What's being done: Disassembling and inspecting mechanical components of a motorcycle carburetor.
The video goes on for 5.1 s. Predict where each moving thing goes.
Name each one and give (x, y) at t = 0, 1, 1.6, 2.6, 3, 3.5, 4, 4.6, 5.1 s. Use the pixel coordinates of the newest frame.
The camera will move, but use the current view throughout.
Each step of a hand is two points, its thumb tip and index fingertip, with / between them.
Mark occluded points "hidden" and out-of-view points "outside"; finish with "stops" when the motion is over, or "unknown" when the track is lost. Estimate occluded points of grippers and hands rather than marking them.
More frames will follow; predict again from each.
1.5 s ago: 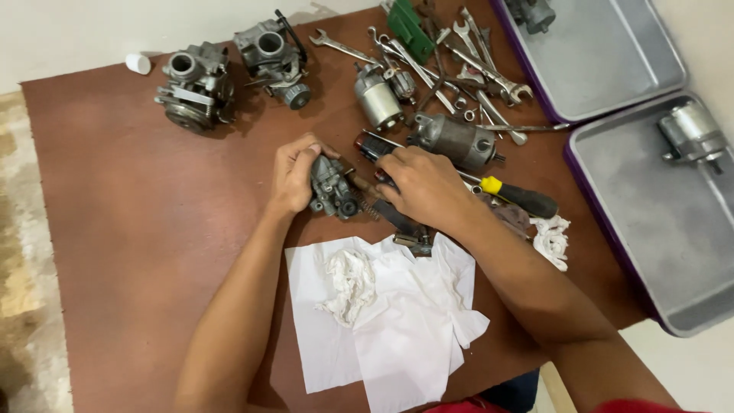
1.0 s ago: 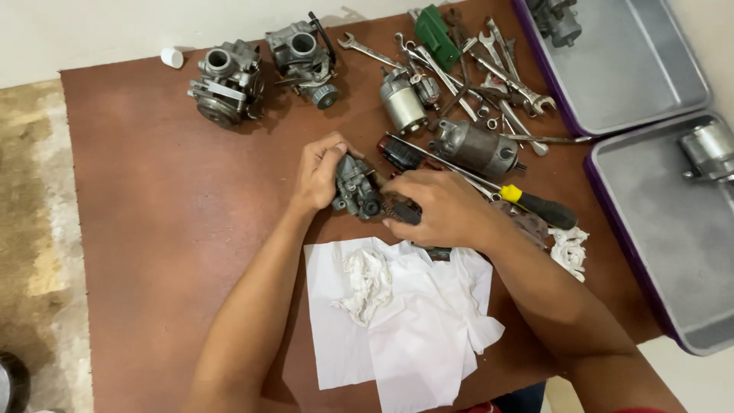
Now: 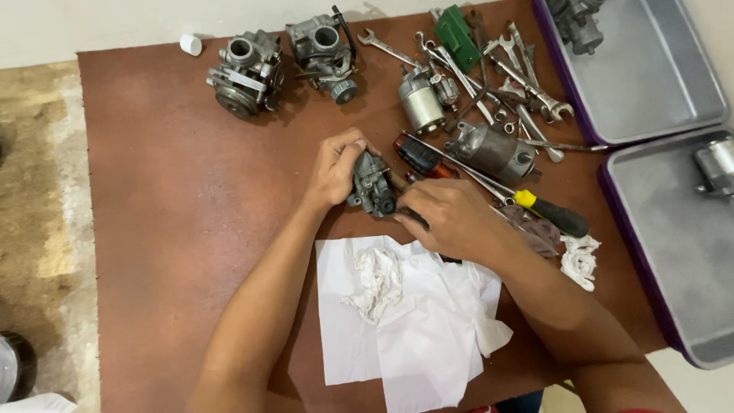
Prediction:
crumpled white tissue: (376, 283) (368, 272) (364, 254) (362, 244) stops
right hand: (396, 218)/(409, 210) (383, 260)/(388, 252) (380, 249)/(379, 241) (395, 220)/(404, 208) (398, 216)/(406, 209) stops

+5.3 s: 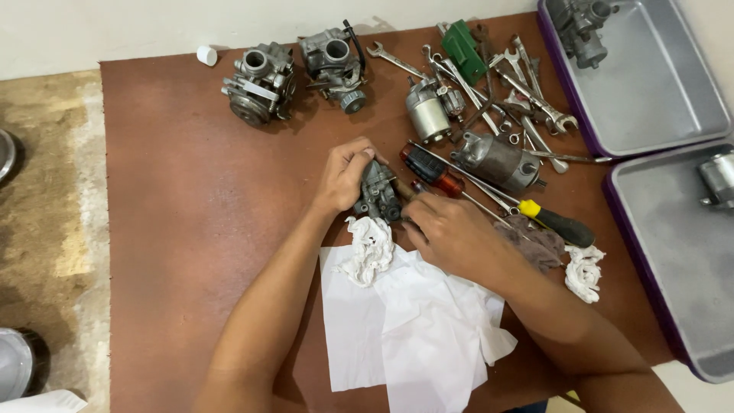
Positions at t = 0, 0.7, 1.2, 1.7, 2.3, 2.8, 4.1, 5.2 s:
right hand: (404, 222)/(412, 220) (412, 217)/(409, 212) (381, 213)/(389, 205) stops

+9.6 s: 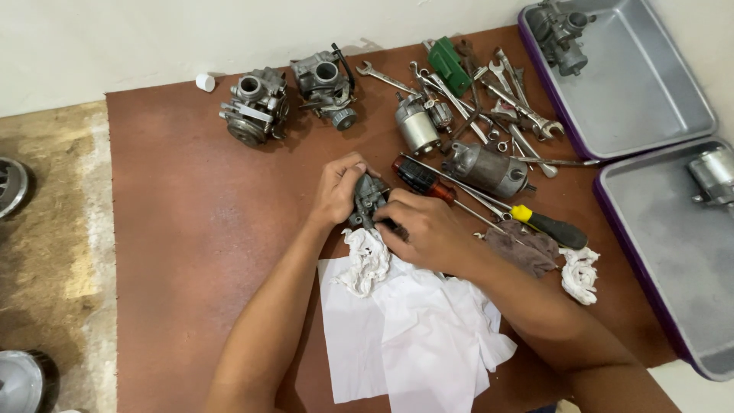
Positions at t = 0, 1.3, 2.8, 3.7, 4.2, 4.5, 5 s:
black round carburetor cover: (390, 225) (394, 284) stops
small black diaphragm with metal centre: hidden (386, 219) (385, 220) (401, 206) (416, 265) (412, 272) (412, 272)
right hand: (381, 223)/(377, 217) (410, 270)/(397, 265) (388, 228)/(380, 212) (407, 208)/(405, 207) (422, 259)/(425, 263) (401, 255)/(398, 249) (406, 225)/(390, 222)

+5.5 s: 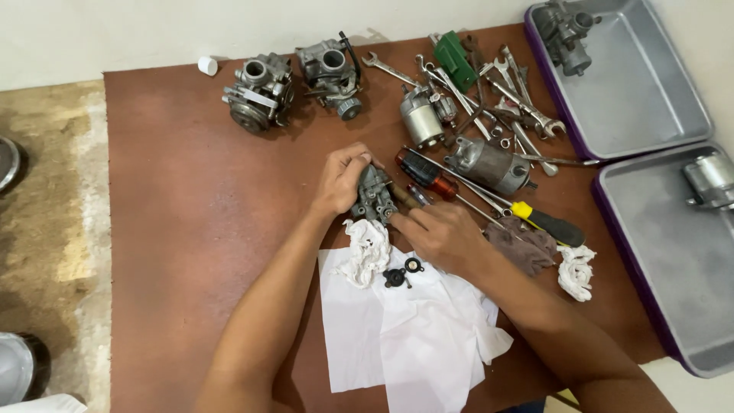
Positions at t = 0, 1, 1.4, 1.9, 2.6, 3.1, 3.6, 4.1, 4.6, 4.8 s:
wooden-handled tool: (404, 196) (404, 196) (404, 196) (404, 196) (404, 196) (404, 196) (404, 196) (415, 209) (444, 209) (434, 229)
right hand: (409, 217)/(393, 217) (410, 222)/(386, 217) (410, 219)/(393, 219) (408, 216)/(390, 217) (423, 199)/(419, 197) (436, 204)/(433, 198) (442, 229)/(445, 220) (443, 232)/(449, 226) (418, 218)/(418, 212) (407, 212)/(406, 219)

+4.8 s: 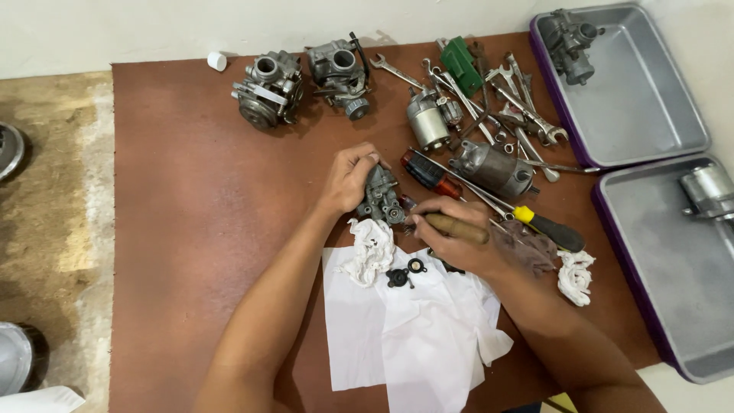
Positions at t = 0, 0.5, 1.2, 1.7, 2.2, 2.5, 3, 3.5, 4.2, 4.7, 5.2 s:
wooden-handled tool: (447, 225) (445, 230) (438, 227) (439, 221) (441, 219) (440, 221) (438, 223) (434, 230) (427, 226) (440, 219) (436, 225)

